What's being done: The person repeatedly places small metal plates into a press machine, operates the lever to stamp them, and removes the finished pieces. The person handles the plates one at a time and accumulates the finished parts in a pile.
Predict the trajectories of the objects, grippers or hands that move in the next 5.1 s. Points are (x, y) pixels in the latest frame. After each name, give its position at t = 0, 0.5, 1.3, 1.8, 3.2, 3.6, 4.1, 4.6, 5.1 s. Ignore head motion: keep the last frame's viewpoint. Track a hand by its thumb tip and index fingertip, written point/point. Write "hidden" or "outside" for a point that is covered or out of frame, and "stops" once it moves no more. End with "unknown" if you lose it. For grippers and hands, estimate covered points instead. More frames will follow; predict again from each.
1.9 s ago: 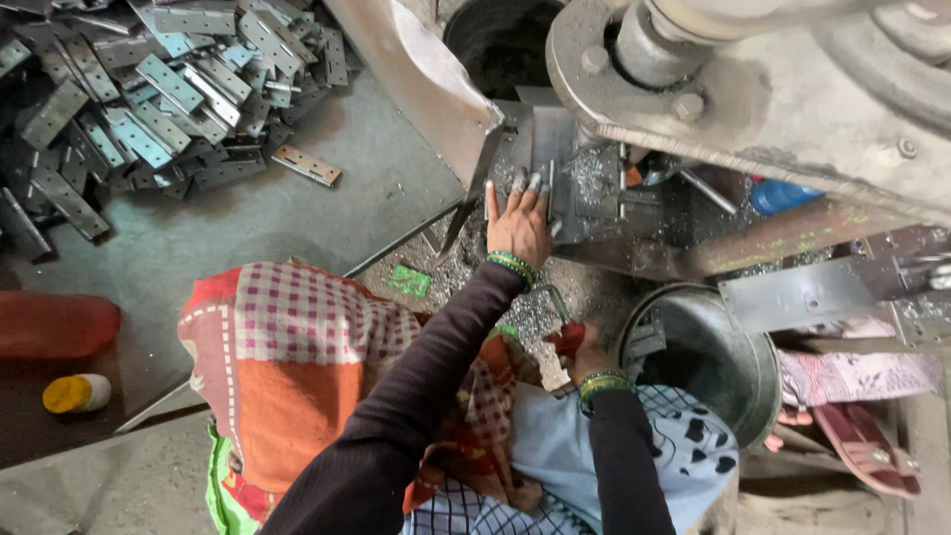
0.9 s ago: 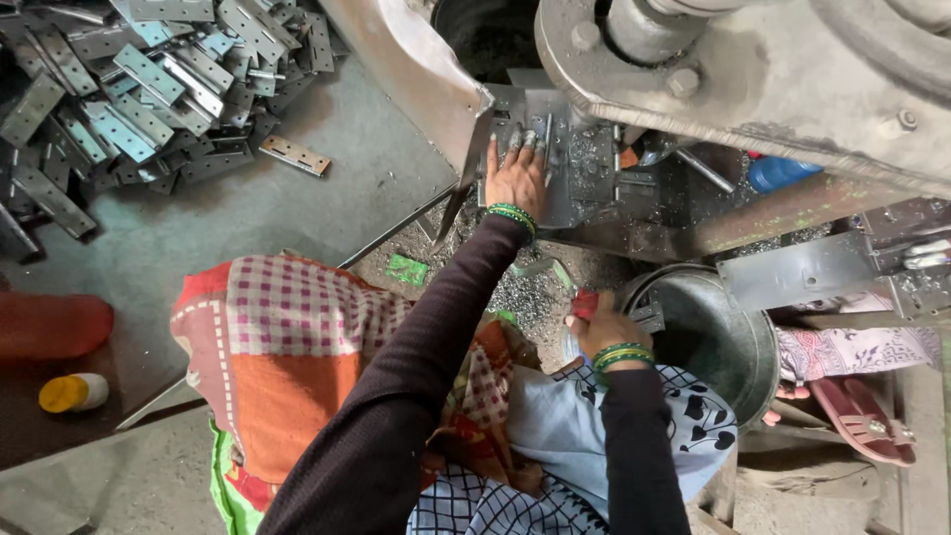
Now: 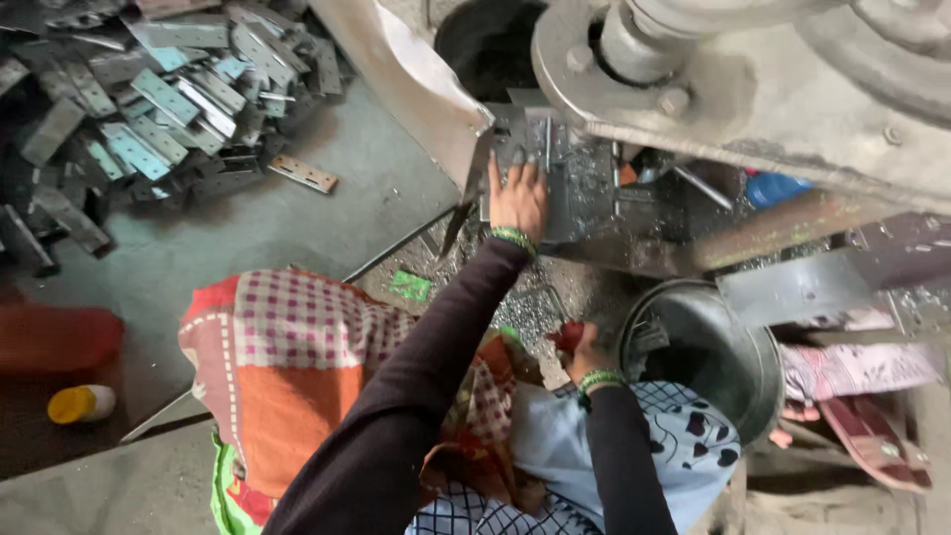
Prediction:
metal crank lever with red cloth grip: (566, 328) (571, 322) (581, 326) (577, 327) (569, 329) (585, 313) (586, 309) (578, 326) (566, 331)
steel hinge plate: (303, 172) (303, 172) (304, 163) (338, 173) (540, 192) (540, 180) (544, 168) (543, 157) (541, 147)
left hand: (532, 192)/(537, 165) (541, 216)/(539, 180) (335, 160)/(330, 148) (342, 185)/(338, 166) (541, 226)/(539, 188) (534, 213)/(539, 184) (535, 200)/(541, 169) (534, 190)/(543, 157) (545, 177)/(545, 145)
right hand: (562, 347)/(585, 320) (564, 345)/(590, 311) (576, 354)/(600, 319) (572, 353)/(594, 320) (564, 345)/(586, 326) (581, 342)/(610, 322) (582, 339)/(612, 317) (572, 346)/(600, 315) (565, 356)/(588, 324)

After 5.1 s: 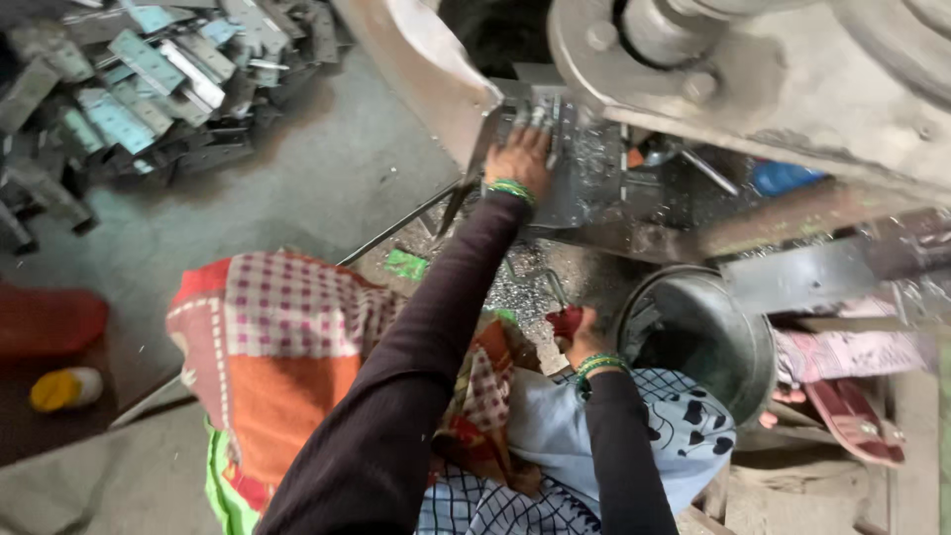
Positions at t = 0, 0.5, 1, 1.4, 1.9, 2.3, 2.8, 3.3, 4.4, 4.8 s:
metal crank lever with red cloth grip: (565, 314) (577, 301) (561, 302) (565, 303) (568, 310) (584, 299) (582, 301) (572, 308) (566, 309) (574, 308)
steel hinge plate: (547, 125) (545, 205) (551, 171) (560, 186) (546, 175) (545, 174) (545, 168) (548, 154) (548, 137) (549, 122)
left hand: (549, 156)/(551, 122) (537, 239)/(542, 200) (562, 196)/(551, 171) (544, 214)/(548, 171) (542, 205)/(543, 170) (541, 211)/(542, 177) (539, 202)/(543, 176) (541, 197)/(543, 169) (543, 186)/(544, 158) (546, 168)/(547, 138)
right hand: (563, 338)/(586, 306) (561, 324)/(597, 303) (551, 327)/(577, 300) (554, 328)/(581, 298) (562, 335)/(586, 300) (578, 331)/(608, 301) (572, 325)/(604, 302) (563, 331)/(588, 299) (554, 325)/(582, 298) (567, 318)/(592, 299)

